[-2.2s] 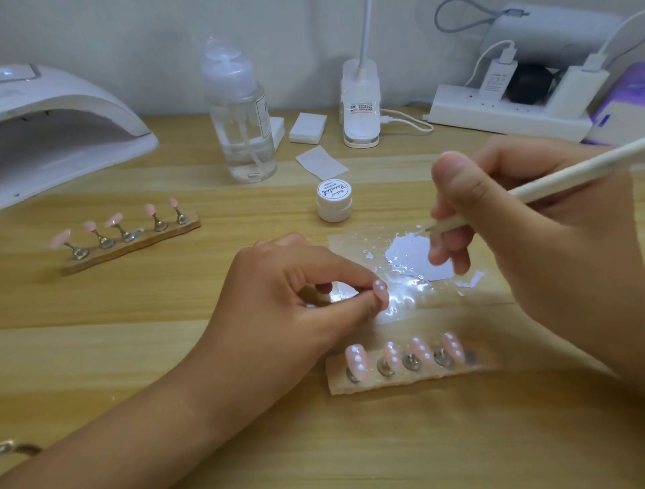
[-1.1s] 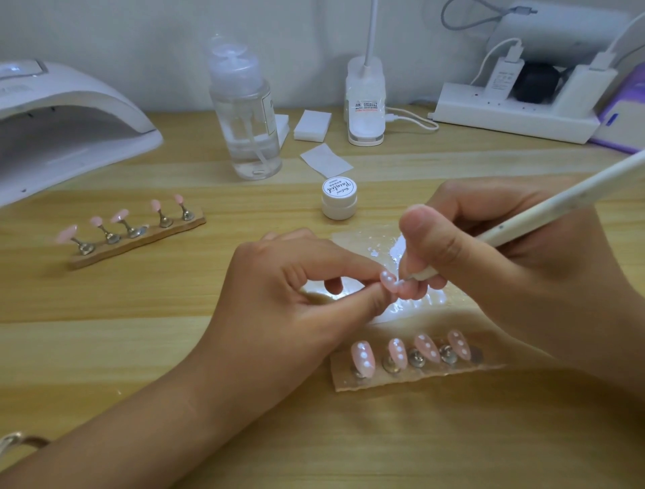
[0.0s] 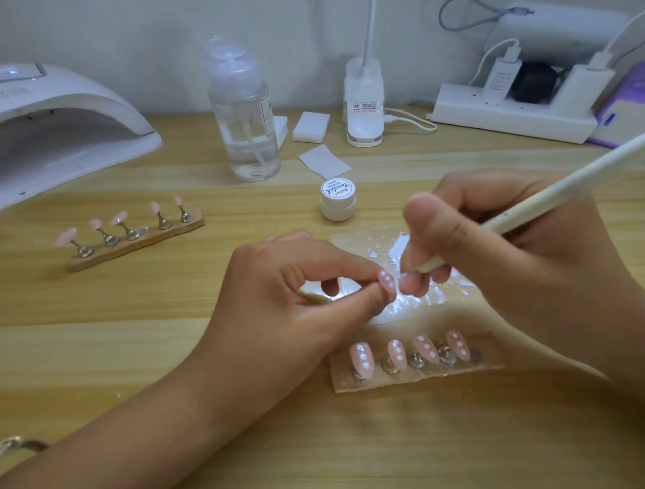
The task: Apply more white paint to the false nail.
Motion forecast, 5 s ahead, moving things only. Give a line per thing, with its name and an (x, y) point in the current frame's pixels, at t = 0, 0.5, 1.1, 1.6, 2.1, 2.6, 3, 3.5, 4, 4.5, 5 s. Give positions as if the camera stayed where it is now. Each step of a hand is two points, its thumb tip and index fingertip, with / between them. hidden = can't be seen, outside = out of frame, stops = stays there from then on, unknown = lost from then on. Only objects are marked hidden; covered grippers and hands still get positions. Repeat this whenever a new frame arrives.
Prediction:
white dotting tool: (534, 205) (564, 186) (453, 233) (458, 228) (459, 226) (496, 204) (642, 243) (599, 326) (583, 336) (563, 349) outside
small pink dotted false nail on metal stand: (387, 282) (378, 272) (382, 257) (383, 257) (389, 260) (410, 240) (527, 275) (503, 350) (499, 352) (500, 362) (498, 352)
left hand: (400, 293)/(403, 285) (388, 282)/(393, 274) (394, 279)/(397, 265) (389, 278)/(400, 255) (390, 280)/(390, 250) (383, 258)/(386, 241) (365, 242)/(404, 245) (426, 397)/(435, 313) (411, 382)/(420, 330) (400, 376)/(419, 334) (434, 396)/(442, 309)
right hand: (405, 198)/(414, 259) (466, 123)/(422, 152) (384, 284)/(367, 202) (385, 268)/(371, 187) (381, 267)/(371, 193) (395, 244)/(397, 157) (503, 275)/(508, 190) (506, 353)/(502, 280) (481, 362)/(491, 303) (488, 362)/(495, 316) (574, 297)/(579, 233)

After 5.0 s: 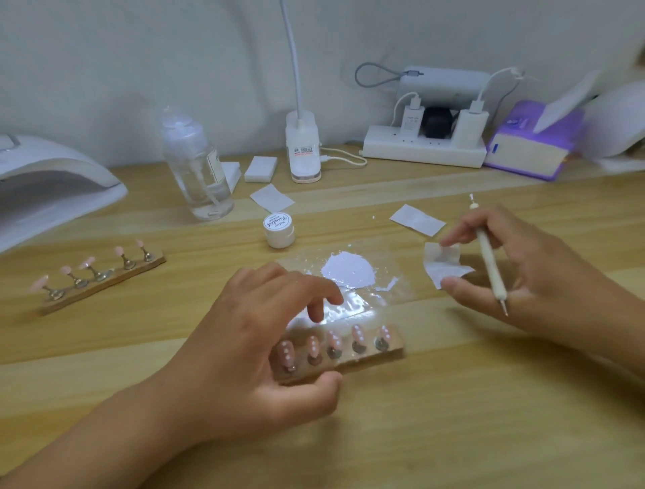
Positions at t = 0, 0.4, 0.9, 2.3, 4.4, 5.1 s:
white dotting tool: (489, 257) (479, 262) (478, 279) (179, 111) hidden (224, 41)
small pink dotted false nail on metal stand: (384, 335) (384, 335) (392, 343) (190, 309) hidden (181, 288)
creased white wipe: (444, 264) (445, 264) (445, 277) (190, 102) hidden (162, 109)
left hand: (338, 374)/(345, 309) (399, 360)/(381, 337) (394, 345)/(392, 351) (185, 332)/(227, 306) unknown
right hand: (442, 289)/(448, 241) (439, 276)/(447, 248) (443, 281)/(451, 274) (184, 114)/(168, 108) unknown

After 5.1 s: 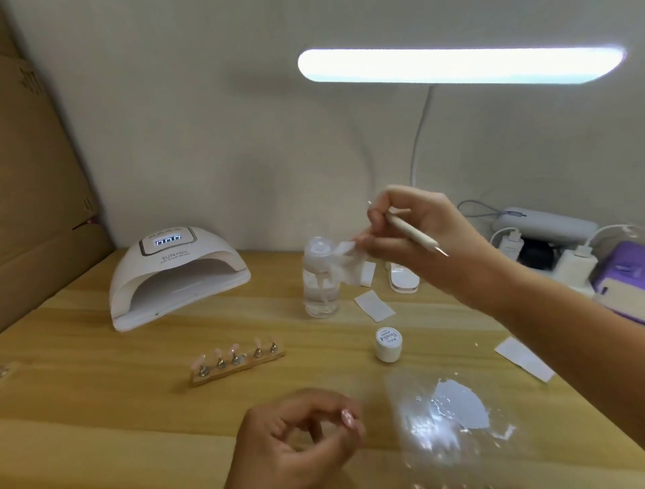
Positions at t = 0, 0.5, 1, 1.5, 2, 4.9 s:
white dotting tool: (408, 229) outside outside outside outside outside
small pink dotted false nail on metal stand: (348, 417) (527, 416) (630, 473) (547, 480) (461, 472) outside
creased white wipe: (348, 263) (558, 397) (642, 465) (573, 468) (482, 457) outside
left hand: (369, 439)/(368, 425) (579, 458)/(548, 419) outside outside/(553, 467) outside/(467, 460) outside
right hand: (358, 245)/(377, 234) (581, 377)/(618, 350) outside (592, 463)/(561, 439) (574, 467)/(539, 433) outside

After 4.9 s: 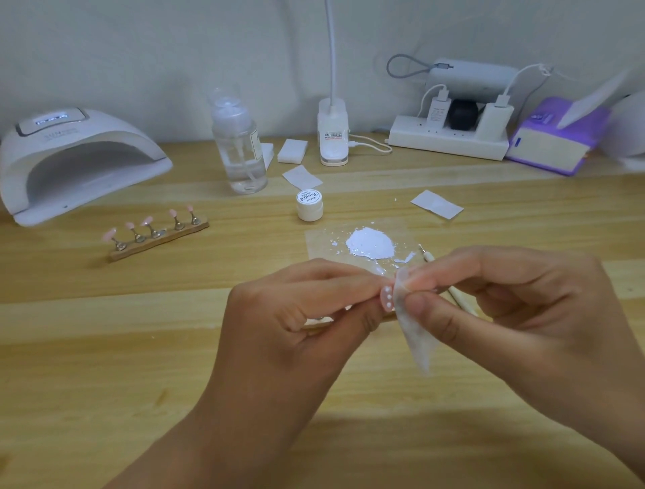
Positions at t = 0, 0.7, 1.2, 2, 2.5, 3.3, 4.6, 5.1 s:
small pink dotted false nail on metal stand: (387, 297) (388, 299) (388, 301) (391, 308) (377, 282) (430, 275) (401, 291) (401, 291)
creased white wipe: (413, 323) (420, 324) (419, 330) (420, 331) (458, 248) (481, 244) (476, 246) (473, 241)
left hand: (404, 299)/(426, 289) (396, 295)/(412, 286) (394, 301)/(411, 290) (393, 304)/(408, 295) (380, 288)/(388, 270) (439, 268)/(431, 275) (404, 323)/(397, 236) (355, 311)/(349, 298)
right hand: (392, 311)/(400, 294) (410, 300)/(407, 290) (413, 305)/(401, 290) (406, 304)/(408, 298) (461, 223)/(466, 219) (475, 221)/(480, 216) (469, 223)/(473, 215) (471, 219)/(467, 204)

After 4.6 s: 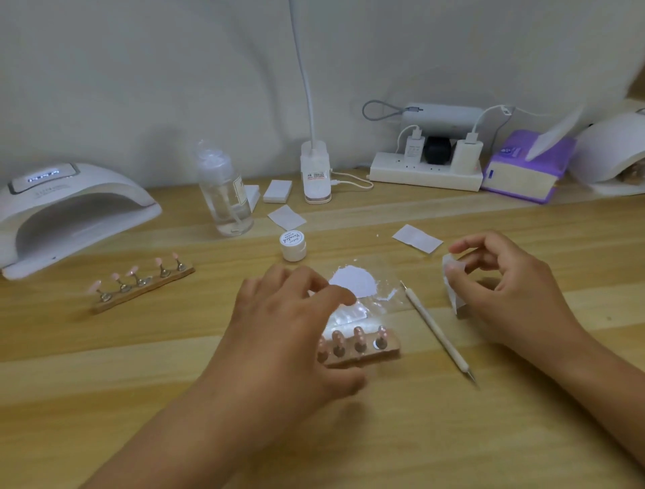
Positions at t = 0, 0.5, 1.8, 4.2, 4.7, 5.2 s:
large pink dotted false nail on metal stand: hidden (297, 351) (298, 351) hidden hidden (333, 370)
creased white wipe: (453, 282) (448, 279) (415, 301) (383, 380) (381, 379) (359, 388)
left hand: (382, 371)/(372, 279) (334, 359)/(328, 344) (317, 368)/(308, 354) unknown
right hand: (445, 260)/(448, 252) (444, 258)/(440, 243) (415, 289)/(400, 278) (344, 403)/(342, 373) (340, 401)/(343, 377) (341, 395)/(344, 372)

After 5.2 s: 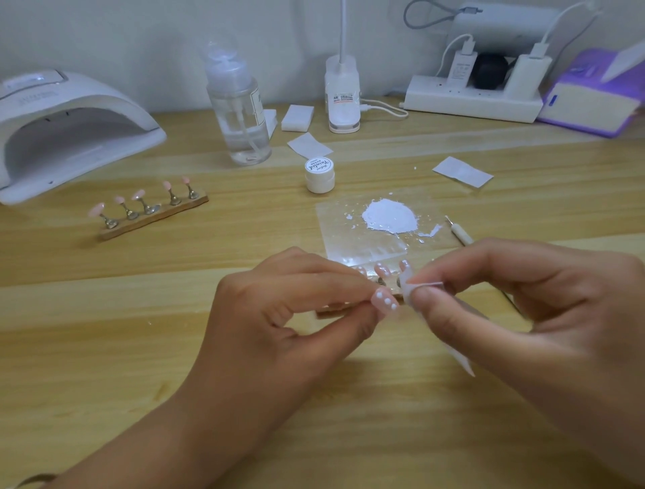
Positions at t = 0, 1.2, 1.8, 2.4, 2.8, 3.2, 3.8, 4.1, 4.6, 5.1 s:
small pink dotted false nail on metal stand: (432, 263) (432, 263) (432, 263) (432, 263) (432, 263) (432, 263) (432, 263) (444, 248) (428, 218) (397, 261)
large pink dotted false nail on metal stand: (385, 300) (398, 320) (396, 317) (391, 311) (338, 275) (336, 283) (331, 290) (327, 275) (318, 249) (289, 280)
wooden holder with dotted false nails: (341, 308) (341, 308) (341, 308) (341, 308) (341, 308) (341, 308) (341, 308) (385, 277) (373, 247) (340, 284)
creased white wipe: (428, 318) (429, 328) (429, 330) (449, 291) (547, 194) (509, 221) (495, 217) (503, 216) (498, 211) (517, 207)
left hand: (387, 303)/(391, 300) (401, 316)/(405, 310) (394, 310)/(406, 308) (390, 306)/(396, 307) (349, 291)/(347, 286) (354, 299)/(351, 276) (343, 323)/(344, 290) (336, 306)/(343, 269) (337, 282)/(330, 269) (298, 312)/(299, 300)
right hand: (402, 326)/(411, 299) (401, 326)/(405, 302) (399, 328)/(408, 305) (434, 269)/(437, 272) (533, 166)/(545, 164) (496, 207)/(504, 207) (502, 208)/(491, 197) (541, 171)/(537, 155) (503, 240)/(488, 213) (502, 209)/(492, 214)

